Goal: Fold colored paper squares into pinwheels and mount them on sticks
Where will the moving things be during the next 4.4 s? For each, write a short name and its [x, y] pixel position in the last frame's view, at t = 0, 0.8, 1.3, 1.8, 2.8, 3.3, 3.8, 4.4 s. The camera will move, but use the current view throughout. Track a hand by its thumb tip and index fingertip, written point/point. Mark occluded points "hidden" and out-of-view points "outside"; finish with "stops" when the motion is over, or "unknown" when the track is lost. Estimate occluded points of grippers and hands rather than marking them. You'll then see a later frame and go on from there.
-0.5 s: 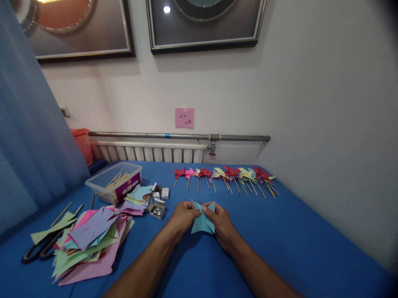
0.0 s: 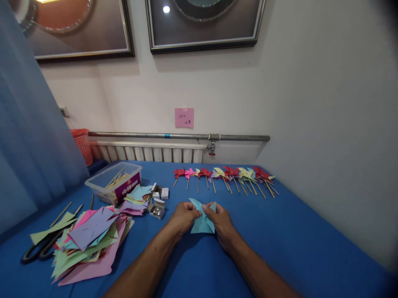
light blue paper pinwheel: [203, 217] [203, 217] [203, 216] [203, 216] [195, 208] [197, 208] [194, 204] [199, 204]
left hand: [203, 212]/[196, 214] [202, 212]/[196, 213] [205, 210]/[196, 213] [208, 209]/[195, 213] [193, 204]/[188, 205] [195, 203]/[188, 203] [193, 201]/[188, 203] [198, 204]/[192, 207]
right hand: [202, 204]/[205, 208] [201, 207]/[204, 205] [201, 206]/[204, 207] [201, 207]/[205, 208] [196, 216]/[199, 194] [197, 216]/[203, 192] [195, 219]/[192, 209] [200, 208]/[201, 215]

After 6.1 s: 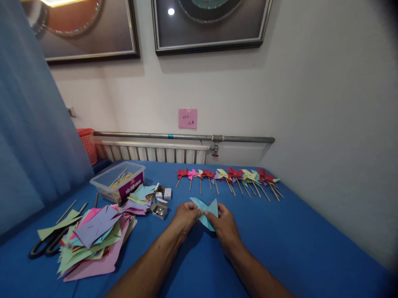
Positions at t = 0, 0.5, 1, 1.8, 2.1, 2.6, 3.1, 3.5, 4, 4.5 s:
light blue paper pinwheel: [206, 213] [207, 213] [200, 206] [203, 213] stops
left hand: [208, 210]/[200, 213] [207, 211]/[200, 214] [197, 205]/[194, 208] [201, 211]/[197, 213] [203, 211]/[198, 212] stops
right hand: [205, 209]/[208, 203] [206, 207]/[208, 207] [211, 204]/[208, 196] [203, 210]/[203, 214] [203, 211]/[204, 213] [204, 211]/[206, 210] [204, 208]/[207, 196] [203, 207]/[201, 206] stops

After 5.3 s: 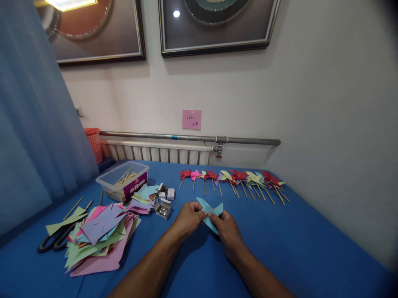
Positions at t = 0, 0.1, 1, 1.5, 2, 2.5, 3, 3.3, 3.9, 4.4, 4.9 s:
left hand: [208, 212]/[204, 215] [197, 205]/[196, 207] [166, 200]/[168, 199] [166, 190]/[167, 190] [169, 200]/[170, 202] [166, 207]/[168, 209] [168, 206]/[169, 208] [167, 202]/[169, 203] [199, 219]/[198, 223] [210, 219]/[202, 219] [210, 215]/[203, 219]

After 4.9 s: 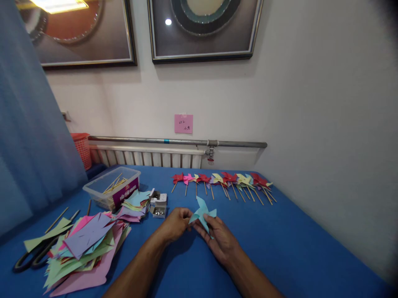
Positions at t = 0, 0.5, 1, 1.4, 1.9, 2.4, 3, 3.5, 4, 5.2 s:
small metal thumbtack: hidden hidden hidden hidden [183, 202] [191, 208] [201, 215] stops
left hand: [201, 219]/[194, 223] [196, 218]/[193, 226] [194, 219]/[193, 222] [194, 221]/[192, 225] [182, 202]/[182, 206] [196, 218]/[199, 220] [196, 217]/[198, 220] [196, 216]/[197, 219] stops

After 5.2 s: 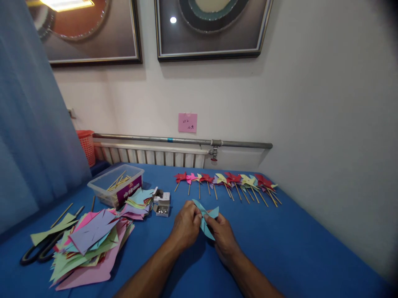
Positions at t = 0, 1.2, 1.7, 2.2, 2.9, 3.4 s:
left hand: [198, 214]/[198, 218] [203, 218]/[196, 220] stops

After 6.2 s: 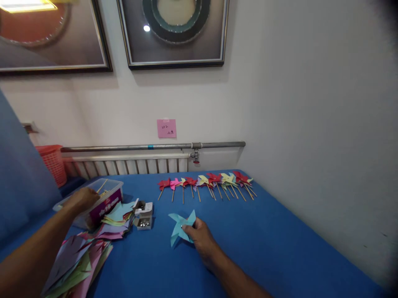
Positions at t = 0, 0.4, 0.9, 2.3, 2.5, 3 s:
light blue paper pinwheel: [182, 227] [183, 227] [185, 224] stops
small metal thumbtack: [182, 226] [182, 227] [185, 223] stops
thin wooden stick: [99, 190] [92, 181] [158, 205] [177, 228] stops
left hand: [98, 189]/[97, 193] [95, 185]/[95, 183] [162, 213]/[159, 208] [178, 230]/[180, 234] stops
right hand: [182, 226]/[180, 224] [182, 225]/[180, 222] [185, 221]/[186, 222] stops

